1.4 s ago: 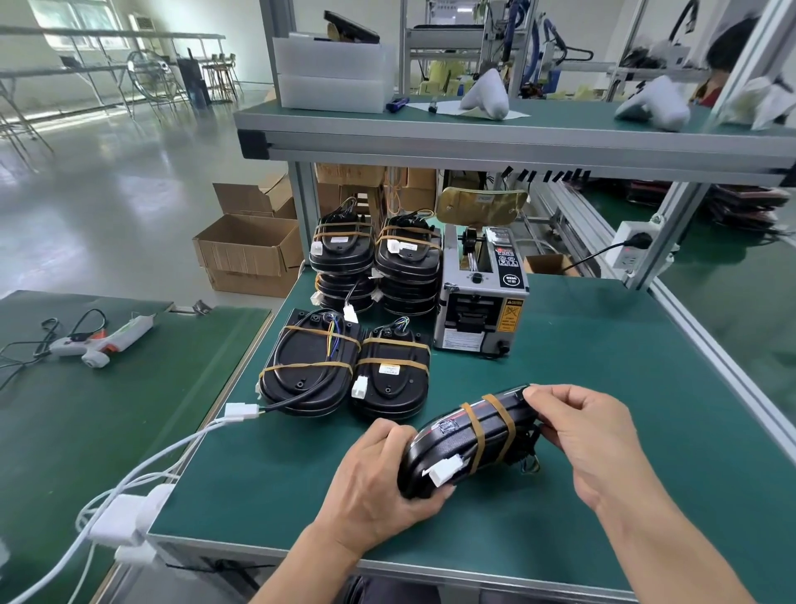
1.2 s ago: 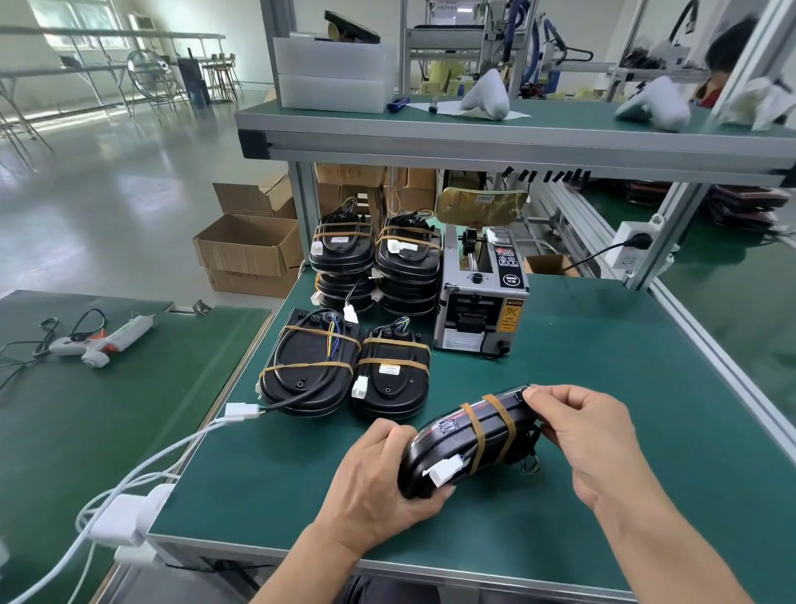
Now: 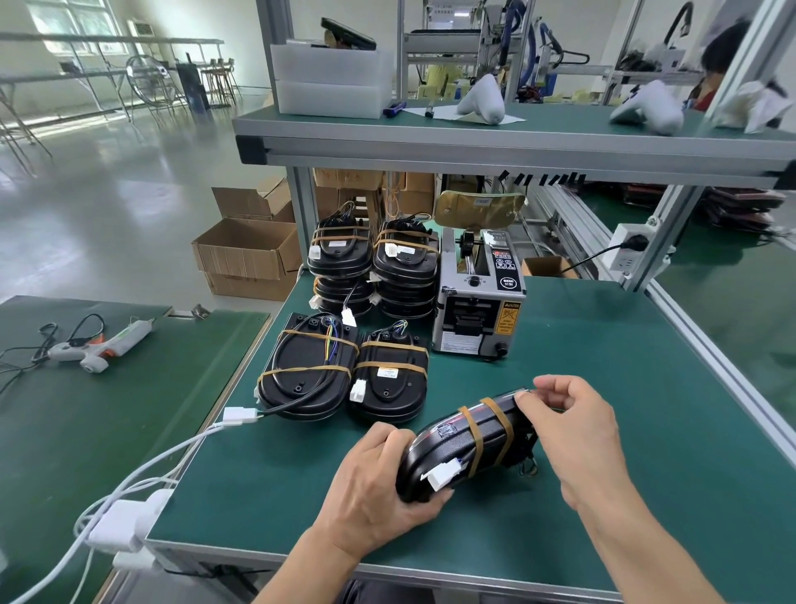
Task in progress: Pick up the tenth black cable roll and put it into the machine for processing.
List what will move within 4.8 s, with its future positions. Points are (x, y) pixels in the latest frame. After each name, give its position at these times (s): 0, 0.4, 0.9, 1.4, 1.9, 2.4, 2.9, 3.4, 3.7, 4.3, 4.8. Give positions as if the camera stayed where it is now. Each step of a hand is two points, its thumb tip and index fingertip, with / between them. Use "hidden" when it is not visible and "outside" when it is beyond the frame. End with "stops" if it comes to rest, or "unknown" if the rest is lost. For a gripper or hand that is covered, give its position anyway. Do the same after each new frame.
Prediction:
black oval housing with rubber-banded cable: (468, 443) (467, 444) (467, 441) (480, 425) (432, 435) (451, 429) stops
left hand: (445, 486)/(415, 451) (445, 485)/(414, 452) (444, 484)/(414, 451) (452, 497)/(421, 418) (436, 469)/(417, 435) (433, 464)/(411, 439) stops
right hand: (520, 391)/(533, 383) (531, 391)/(521, 386) (510, 392)/(514, 386) (510, 368)/(502, 379) (409, 422)/(420, 401) (490, 325)/(482, 330) (482, 324)/(469, 320) (475, 316)/(471, 315) (475, 315)/(474, 316) (484, 330)/(484, 335) (482, 380)/(480, 387)

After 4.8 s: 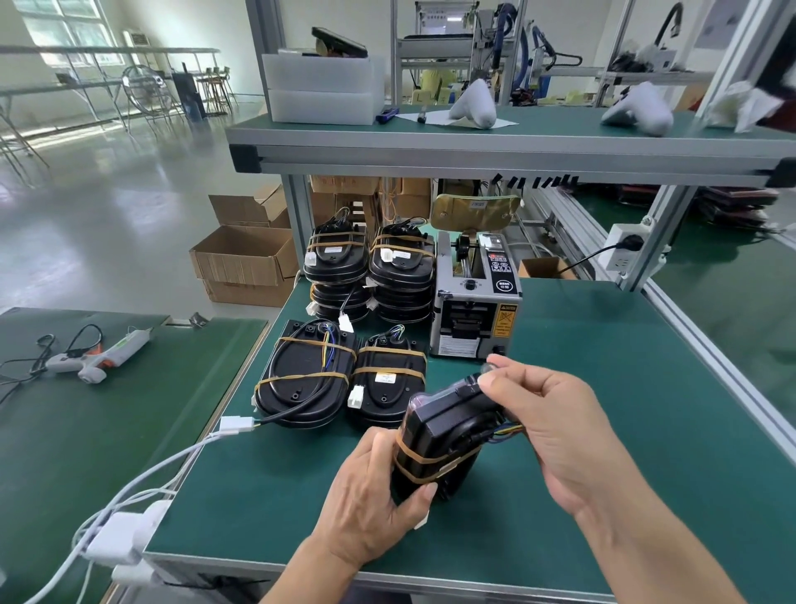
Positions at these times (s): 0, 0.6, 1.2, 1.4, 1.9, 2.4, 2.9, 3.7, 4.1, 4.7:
black oval housing with rubber-banded cable: (445, 436) (444, 435) (444, 435) (444, 435) (443, 435) (443, 435) (446, 435) (438, 433) (435, 409) (399, 381)
left hand: (432, 474)/(410, 446) (430, 475)/(408, 451) (432, 475)/(409, 450) (431, 473)/(409, 448) (433, 475)/(410, 447) (432, 473)/(411, 445) (431, 473)/(412, 442) (413, 464)/(405, 454) (385, 436)/(383, 459) (430, 495)/(404, 503)
right hand: (478, 385)/(476, 391) (473, 393)/(477, 409) (474, 395)/(477, 412) (473, 394)/(476, 412) (464, 389)/(469, 404) (467, 382)/(475, 373) (467, 383)/(479, 379) (463, 448)/(455, 413) (469, 397)/(455, 402) (425, 359)/(422, 383)

